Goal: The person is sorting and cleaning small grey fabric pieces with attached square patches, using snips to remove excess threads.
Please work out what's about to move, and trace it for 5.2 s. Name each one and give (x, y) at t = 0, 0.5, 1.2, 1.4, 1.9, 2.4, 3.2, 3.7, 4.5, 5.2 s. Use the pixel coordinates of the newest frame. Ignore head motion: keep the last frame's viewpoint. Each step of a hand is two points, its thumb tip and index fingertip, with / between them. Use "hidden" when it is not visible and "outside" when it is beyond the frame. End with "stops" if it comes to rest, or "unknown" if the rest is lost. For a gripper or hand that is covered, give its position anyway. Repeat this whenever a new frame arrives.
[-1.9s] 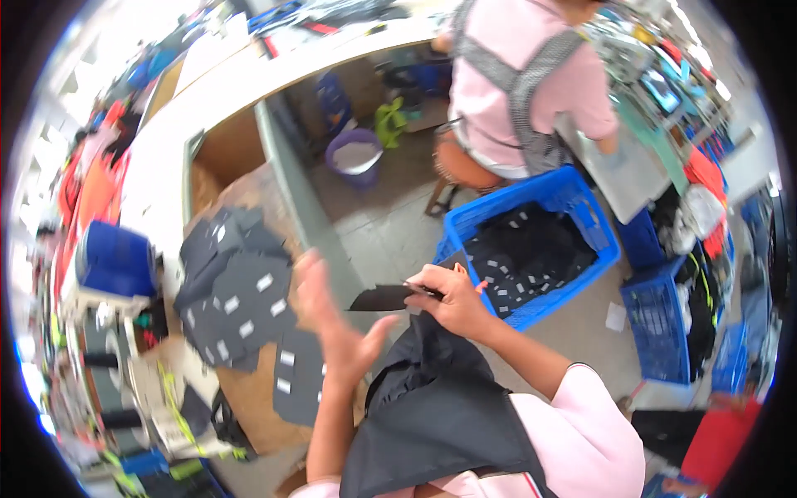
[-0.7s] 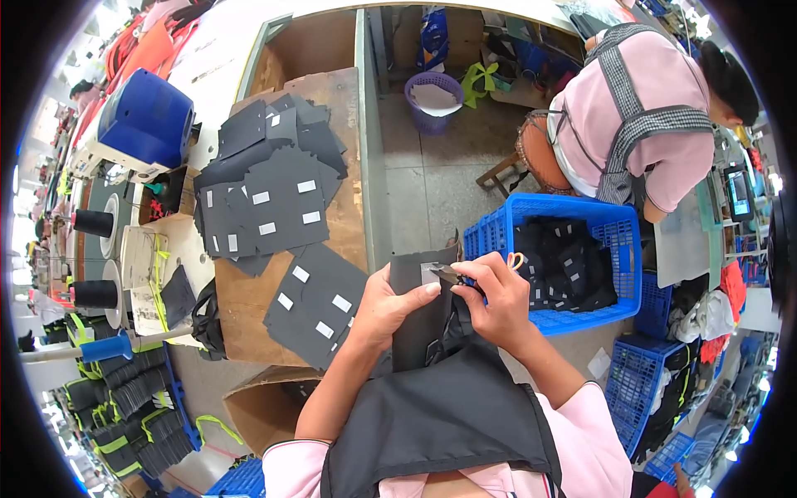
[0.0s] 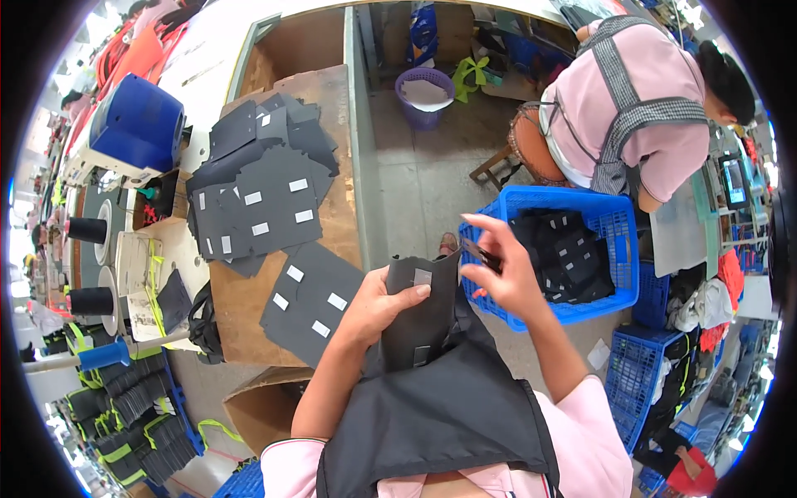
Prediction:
thread snips with orange loop: (482, 255) (459, 247) (444, 277) (450, 275) (424, 277) (354, 218) (414, 226) (396, 277) (413, 248) (408, 291)
grey fabric piece with patches: (418, 314) (428, 300) (423, 302) (422, 301) (408, 300) (324, 300) (306, 304) stops
grey fabric piece with patches: (279, 200) (279, 200) (279, 200) (279, 200) (279, 200) (279, 200) (376, 302) (366, 321) (373, 330) (372, 325)
left hand: (428, 288)/(428, 276) (415, 273)/(410, 263) (410, 276)/(398, 255) (409, 275)/(396, 254) (392, 275)/(378, 254) (315, 311)/(279, 296) (342, 263)/(327, 211) (378, 291)/(369, 255) (387, 307)/(386, 266) (385, 302)/(376, 266)
right hand: (463, 266)/(466, 244) (442, 265)/(449, 255) (448, 283)/(448, 268) (448, 281)/(449, 266) (425, 283)/(425, 269) (332, 216)/(344, 204) (398, 240)/(396, 235) (398, 288)/(389, 260) (410, 264)/(394, 246) (409, 299)/(403, 279)

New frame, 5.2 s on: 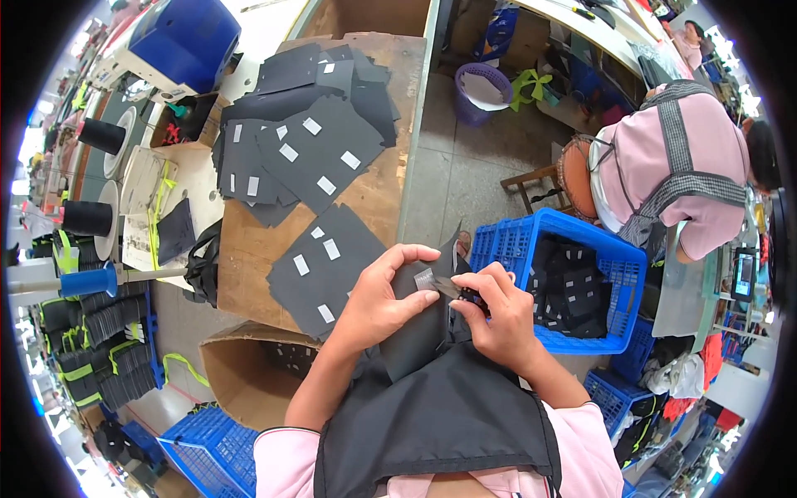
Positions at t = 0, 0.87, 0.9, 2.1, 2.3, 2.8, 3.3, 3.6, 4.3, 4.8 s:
thread snips with orange loop: (461, 293) (462, 279) (459, 278) (481, 282) (472, 285) (478, 284) (487, 285) (488, 285) (487, 295) (485, 294)
grey fabric piece with patches: (413, 317) (417, 325) (417, 325) (429, 326) (431, 326) (434, 330) (436, 326) (437, 325) (448, 308) (448, 305)
left hand: (433, 298)/(433, 258) (440, 302)/(441, 260) (441, 302)/(443, 261) (459, 307)/(450, 247) (460, 307)/(458, 247) (462, 314)/(464, 252) (465, 311)/(462, 244) (464, 309)/(460, 244) (466, 297)/(452, 233) (463, 292)/(442, 230)
right hand: (457, 301)/(462, 280) (472, 295)/(468, 277) (475, 290)/(468, 274) (493, 292)/(494, 272) (487, 293)/(485, 276) (504, 289)/(494, 277) (497, 291)/(498, 274) (494, 295)/(499, 279) (483, 305)/(495, 287) (479, 300)/(492, 281)

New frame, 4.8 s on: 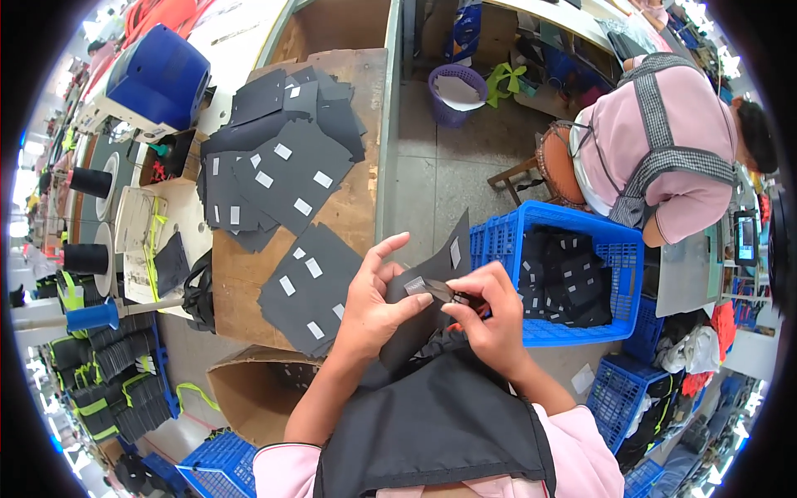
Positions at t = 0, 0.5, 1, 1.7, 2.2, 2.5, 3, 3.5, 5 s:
thread snips with orange loop: (453, 296) (456, 301) (458, 299) (453, 295) (447, 292) (484, 275) (466, 275) (462, 291) (431, 249)
grey fabric piece with patches: (416, 311) (411, 311) (414, 312) (416, 315) (412, 316) (406, 328) (410, 338) (411, 335) (354, 280)
left hand: (429, 297)/(406, 238) (427, 297)/(401, 237) (433, 299)/(404, 239) (434, 301)/(409, 240) (429, 301)/(407, 240) (423, 303)/(428, 271) (433, 311)/(433, 291) (433, 308)/(434, 291) (324, 285)/(315, 262)
right hand: (449, 303)/(458, 283) (450, 308)/(455, 292) (452, 304)/(458, 285) (454, 305)/(460, 286) (446, 300)/(453, 281) (463, 286)/(470, 235) (445, 288)/(449, 273) (469, 302)/(468, 283) (409, 255)/(416, 263)

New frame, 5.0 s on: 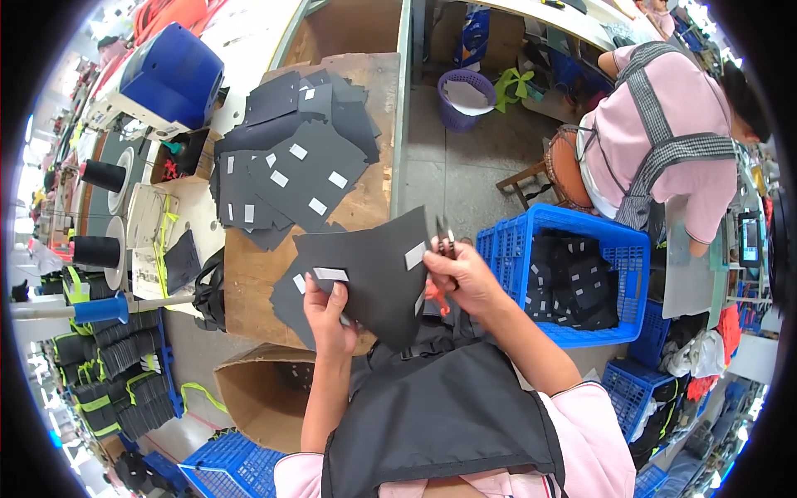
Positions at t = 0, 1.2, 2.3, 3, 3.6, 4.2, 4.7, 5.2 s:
thread snips with orange loop: (446, 247) (443, 274) (455, 251) (448, 276) (459, 269) (460, 262) (434, 268) (392, 252)
grey fabric piece with patches: (371, 276) (408, 308) (422, 300) (426, 300) (427, 301) (428, 297) (325, 288) (316, 294)
left hand: (342, 280)/(332, 258) (422, 287)/(417, 277) (410, 267)/(407, 256) (413, 267)/(399, 258) (414, 268)/(400, 258) (417, 264)/(403, 250) (305, 290)/(290, 283) (297, 245)/(260, 232)
right hand: (424, 252)/(431, 260) (455, 283)/(454, 266) (441, 261)/(449, 242) (452, 284)/(452, 266) (454, 279)/(455, 260) (455, 272)/(455, 254) (425, 271)/(424, 259) (376, 245)/(373, 243)

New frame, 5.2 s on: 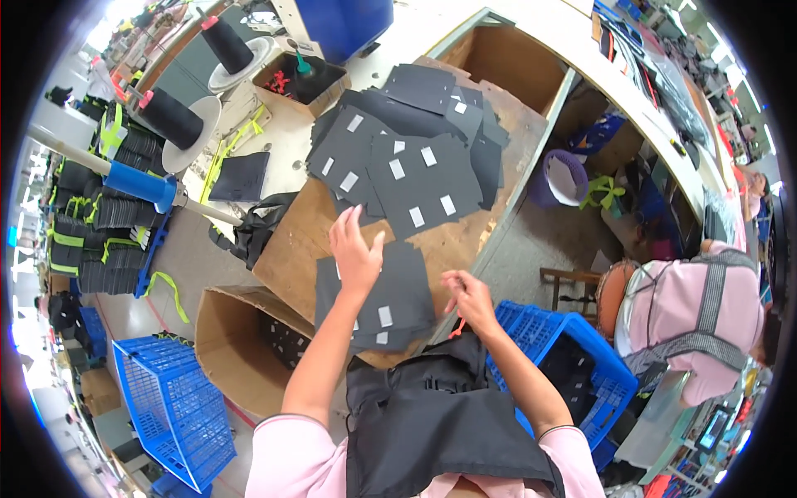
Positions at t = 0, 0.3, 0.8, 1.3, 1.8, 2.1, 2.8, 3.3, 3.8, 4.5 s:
thread snips with orange loop: (458, 294) (482, 206) (493, 190) (538, 357) (573, 382) (536, 366) (534, 361) (536, 362) (529, 360) (529, 357)
grey fabric piece with patches: (423, 184) (421, 185) (467, 196) (520, 368) (504, 370) (501, 375) (505, 379) (496, 373) (499, 377) (501, 378)
left hand: (382, 239)/(356, 207) (407, 191)/(391, 156) (447, 216)/(457, 196) (491, 323)/(498, 289) (523, 350)/(523, 336) (518, 355)/(518, 337) (501, 332)/(505, 324) (498, 348)/(495, 340) (507, 327)/(503, 340) (512, 328)/(507, 343)
right hand: (449, 280)/(445, 275) (472, 204)/(480, 191) (499, 194)/(499, 170) (524, 369)/(525, 357) (562, 364)/(576, 352) (529, 369)/(548, 358) (525, 371)/(531, 360) (528, 366)/(547, 352) (528, 369)/(540, 357) (530, 366)/(540, 355)

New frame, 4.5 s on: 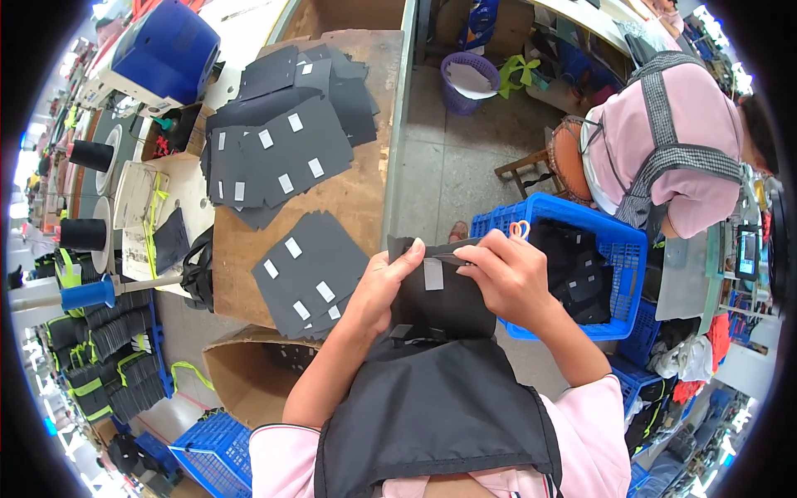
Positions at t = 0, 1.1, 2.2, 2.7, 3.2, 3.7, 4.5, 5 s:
thread snips with orange loop: (457, 260) (478, 248) (459, 263) (485, 244) (469, 252) (464, 261) (483, 241) (416, 201)
grey fabric piece with patches: (438, 296) (409, 292) (423, 296) (417, 291) (433, 294) (430, 291) (430, 268) (353, 274)
left hand: (420, 238)/(433, 257) (428, 266)/(423, 252) (434, 269)/(433, 258) (421, 266)/(424, 253) (428, 264)/(426, 245) (422, 255)/(415, 236) (416, 242)/(406, 224) (325, 263)/(318, 245)
right hand: (468, 269)/(466, 253) (463, 252)/(476, 221) (465, 272)/(469, 255) (471, 251)/(471, 226) (447, 267)/(457, 254) (460, 271)/(464, 254) (463, 238)/(453, 234) (393, 216)/(386, 213)

